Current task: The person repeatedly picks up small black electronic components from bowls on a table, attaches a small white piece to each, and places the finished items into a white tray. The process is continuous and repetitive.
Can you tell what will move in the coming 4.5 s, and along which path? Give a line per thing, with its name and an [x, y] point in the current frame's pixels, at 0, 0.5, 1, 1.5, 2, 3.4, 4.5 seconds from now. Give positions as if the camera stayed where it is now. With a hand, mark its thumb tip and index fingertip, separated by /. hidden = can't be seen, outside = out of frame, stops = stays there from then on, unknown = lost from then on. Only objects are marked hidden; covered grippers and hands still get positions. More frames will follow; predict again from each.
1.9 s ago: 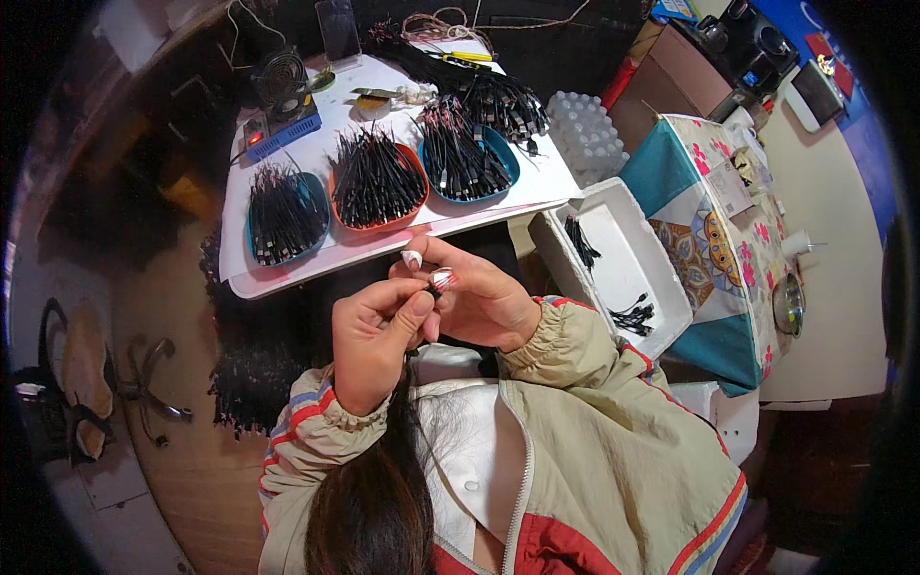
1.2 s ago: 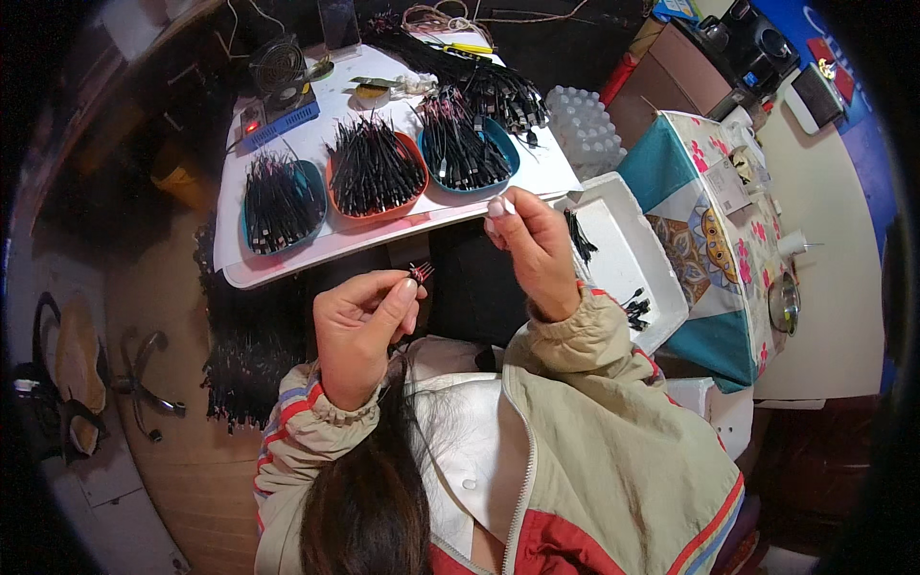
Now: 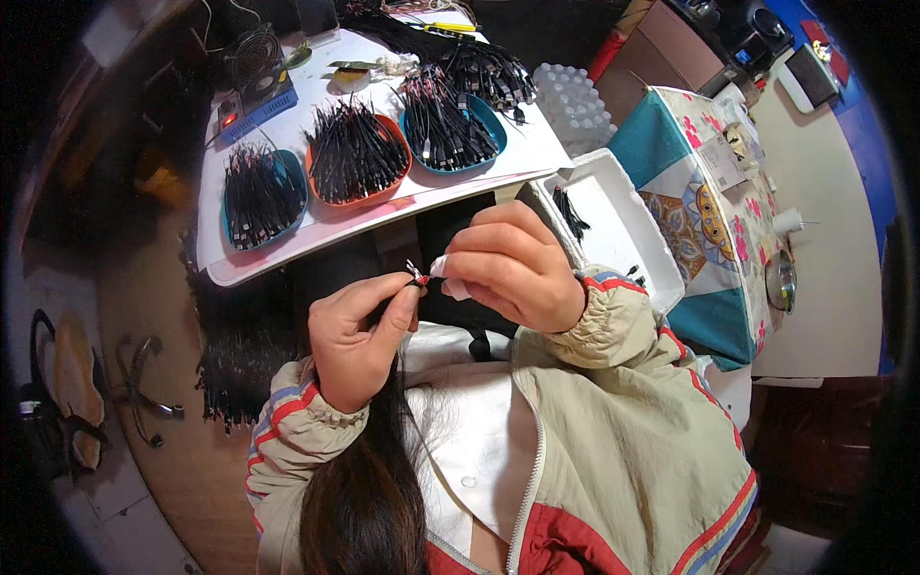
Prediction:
black multi-lead cable bundle: [418, 282] [430, 305] [416, 316] [397, 298] [419, 314] [411, 244] [327, 89]
left hand: [410, 294]/[411, 280] [417, 312]/[418, 299] [404, 322]/[412, 310] [382, 302]/[392, 293] [410, 316]/[411, 308] [399, 250]/[406, 242] [322, 89]/[327, 84]
right hand: [452, 285]/[448, 262] [451, 295]/[447, 281] [451, 296]/[445, 288] [435, 297]/[423, 274] [437, 308]/[429, 309] [435, 246]/[430, 223] [408, 301]/[389, 293]

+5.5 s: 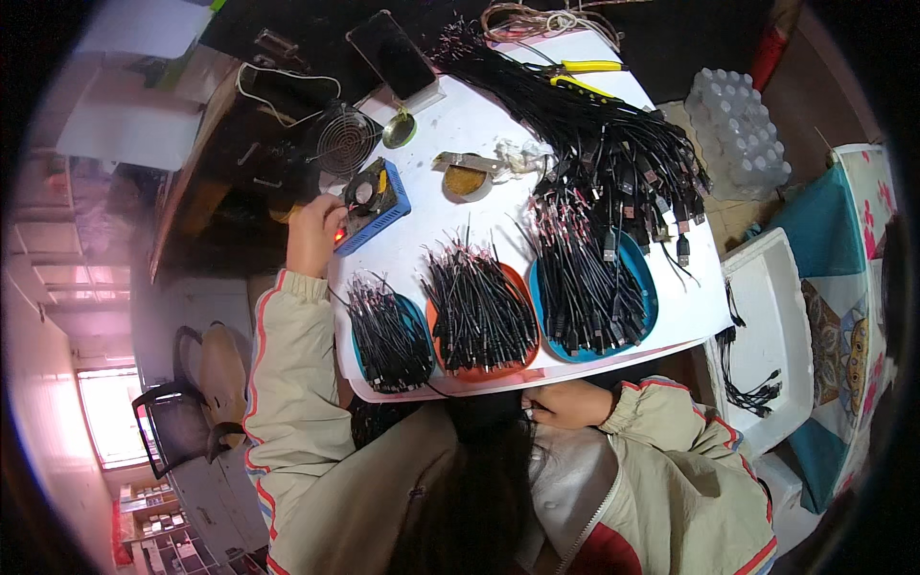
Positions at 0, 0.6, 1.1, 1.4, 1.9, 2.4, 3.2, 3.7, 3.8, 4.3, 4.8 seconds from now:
black multi-lead cable bundle: [346, 210] [352, 203] [350, 196] [323, 339] hidden [731, 301] [722, 334] stops
short black cable: hidden hidden hidden hidden hidden hidden hidden hidden hidden [367, 346] [425, 426]
short black cable: hidden hidden hidden hidden hidden hidden hidden hidden hidden [491, 324] [438, 406]
left hand: [342, 209]/[340, 206] [349, 202]/[345, 201] [350, 197]/[345, 195] [306, 273]/[312, 257] [533, 460]/[542, 389] [395, 364]/[393, 356] [399, 282]/[392, 283] [414, 297]/[401, 300] [414, 295]/[401, 298] [347, 319]/[358, 315] [398, 399]/[411, 390]
right hand: [533, 416]/[531, 408] [530, 415]/[529, 405] [533, 412]/[530, 401] [519, 433]/[514, 407] unknown

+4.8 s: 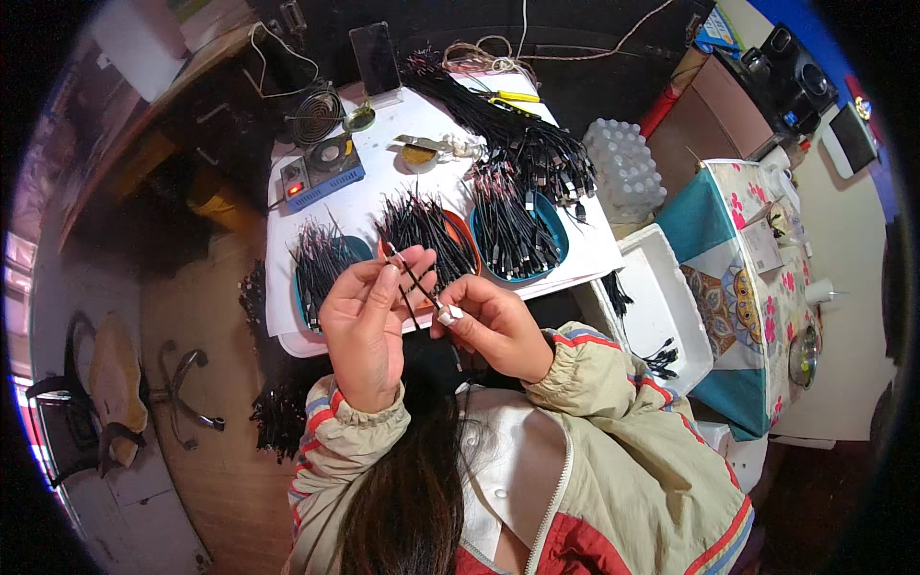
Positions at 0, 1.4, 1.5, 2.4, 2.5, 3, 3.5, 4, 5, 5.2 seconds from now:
short black cable: [407, 302] [450, 317] [451, 317] [444, 280] [439, 273] [454, 257] [466, 287] [471, 291] [450, 294] [439, 288]
short black cable: [418, 285] [453, 316] [454, 316] [446, 280] [440, 273] [456, 257] [467, 287] [472, 291] [451, 294] [440, 288]
black USB cable: hidden hidden hidden hidden [529, 230] [491, 276] [488, 317] [478, 316] hidden hidden
left hand: [385, 271]/[398, 263] [444, 320]/[449, 310] [445, 324]/[451, 312] [445, 287]/[454, 280] [441, 278]/[452, 276] [453, 258]/[469, 256] [463, 292]/[473, 283] [461, 296]/[474, 285] [450, 298]/[457, 302] [440, 292]/[449, 297]
right hand: [446, 315]/[444, 312] [459, 306]/[459, 295] [459, 308]/[457, 298] [516, 229]/[522, 228] [535, 227]/[549, 230] [509, 299]/[511, 298] [500, 299]/[504, 293] [484, 285]/[478, 277] [516, 104]/[523, 98] [511, 114]/[524, 110]

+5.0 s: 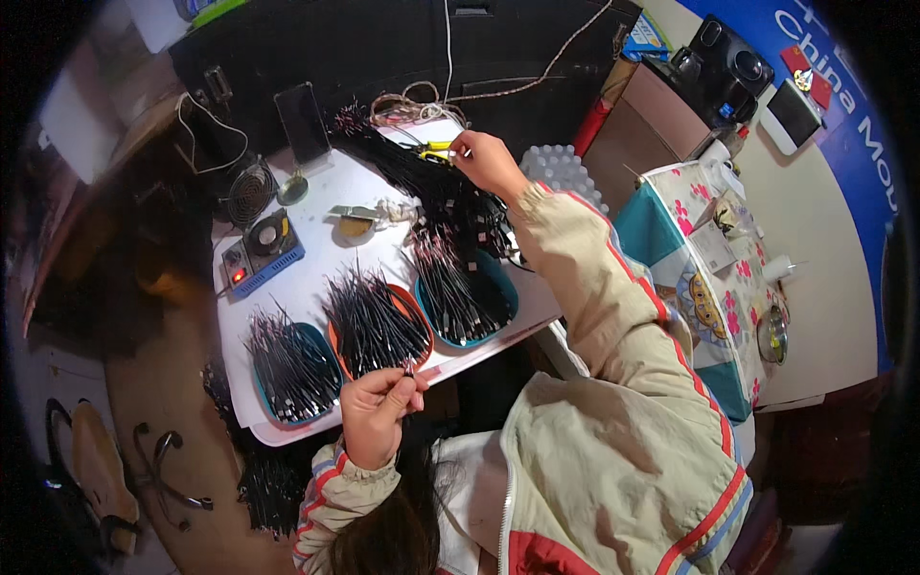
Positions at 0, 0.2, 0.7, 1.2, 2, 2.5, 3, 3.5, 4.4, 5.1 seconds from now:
short black cable: [408, 374] [396, 369] [386, 348] [362, 350] [402, 470] [402, 471] [430, 474] [451, 487] [450, 473] [460, 483]
short black cable: [410, 374] [398, 369] [388, 348] [363, 350] [404, 470] [404, 470] [431, 474] [453, 486] [451, 473] [462, 483]
black USB cable: hidden hidden hidden hidden [430, 465] [455, 490] [445, 480] [456, 490] [454, 477] [481, 493]
yellow-handled pliers: [436, 149] [435, 150] [438, 131] [425, 131] [438, 146] stops
left hand: [408, 379]/[417, 380] [398, 373]/[408, 375] [387, 354]/[397, 356] [364, 358]/[379, 359] [398, 476]/[416, 469] [406, 479]/[417, 461] [428, 487]/[439, 470] [449, 494]/[460, 486] [447, 482]/[458, 478] [455, 490]/[462, 494]
right hand: [447, 156]/[454, 148] [444, 162]/[456, 155] [434, 155]/[441, 150] [435, 129]/[440, 128] [438, 458]/[426, 442] [448, 459]/[442, 451] [452, 466]/[435, 458] [461, 478]/[447, 474] [451, 464]/[442, 458] [496, 460]/[481, 436]

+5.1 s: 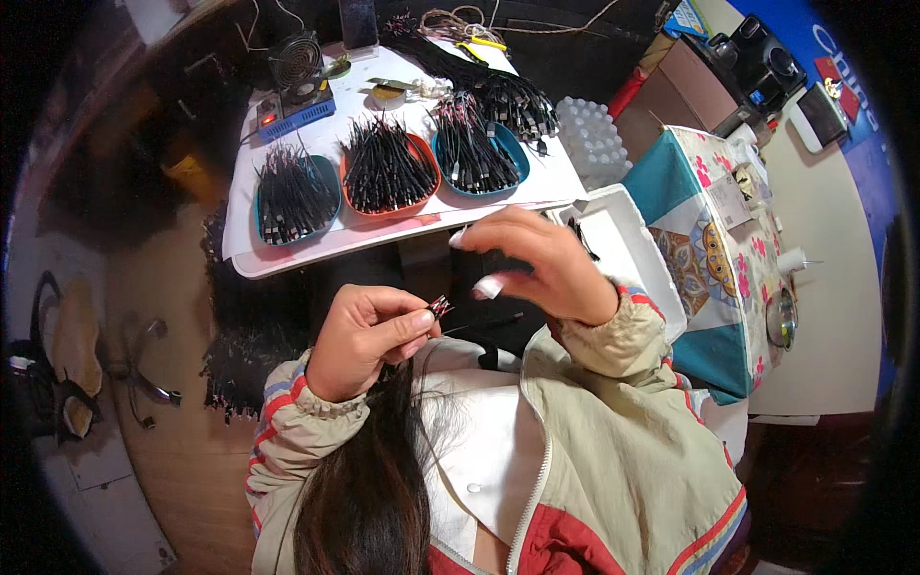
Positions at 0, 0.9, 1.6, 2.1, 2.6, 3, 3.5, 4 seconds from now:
short black cable: [436, 309] [444, 308] [443, 313] [439, 326] [436, 340] [428, 338] [430, 338] [444, 338]
short black cable: [437, 309] [444, 308] [443, 313] [439, 326] [436, 340] [428, 338] [430, 338] [444, 338]
black USB cable: [457, 329] [330, 314] [327, 312] [439, 326] [436, 340] [428, 338] [430, 338] [444, 338]
left hand: [427, 315]/[434, 328] [424, 333]/[436, 303] [424, 331]/[434, 304] [430, 334]/[430, 321] [429, 347]/[431, 342] [419, 347]/[426, 339] [415, 342]/[427, 334] [433, 351]/[440, 338]
right hand: [483, 284]/[471, 245] [462, 304]/[456, 304] [456, 314]/[450, 310] [460, 327]/[456, 312] [464, 327]/[448, 296] [473, 300]/[472, 293] [451, 332]/[450, 317] [464, 344]/[453, 336]

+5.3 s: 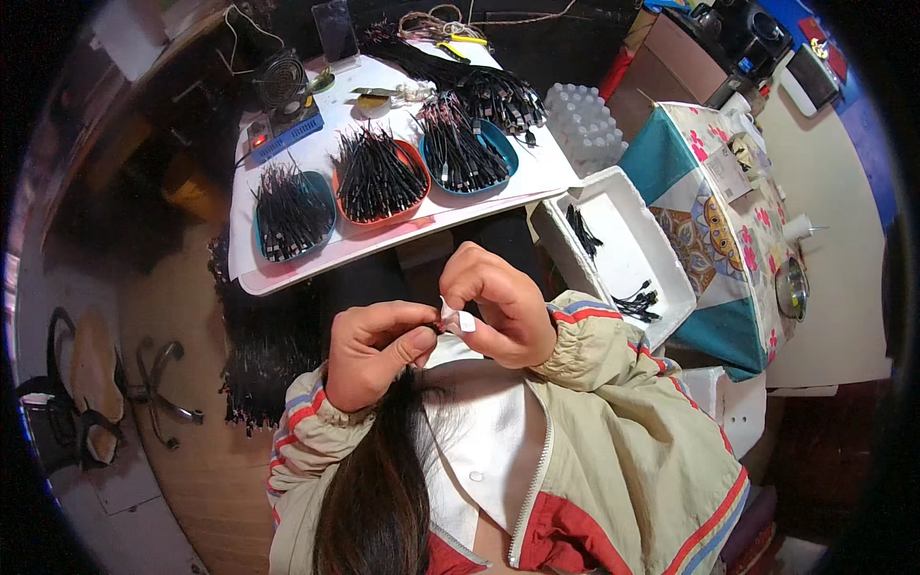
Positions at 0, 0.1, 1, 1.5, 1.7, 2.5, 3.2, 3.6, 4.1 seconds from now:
short black cable: [438, 325] [436, 320] [299, 180] [351, 112] [352, 116] [345, 118] [292, 115] [269, 127] [272, 126]
short black cable: [438, 325] [436, 320] [299, 180] [351, 112] [352, 116] [345, 118] [292, 115] [269, 127] [272, 126]
black USB cable: [438, 325] [436, 320] [299, 180] [351, 112] [352, 116] [345, 118] [292, 115] [269, 127] [272, 126]
left hand: [429, 339]/[436, 322] [429, 332]/[434, 316] [298, 183]/[299, 176] [351, 114]/[351, 111] [350, 116]/[350, 112] [344, 120]/[345, 118] [289, 113]/[285, 113] [266, 128]/[264, 127] [270, 129]/[268, 127]
right hand: [453, 326]/[454, 312] [453, 316]/[453, 305] [435, 203]/[426, 181] [430, 245]/[409, 232] [433, 251]/[410, 239] [436, 247]/[412, 235] [436, 249]/[416, 243] [429, 257]/[413, 249] [427, 256]/[410, 250]

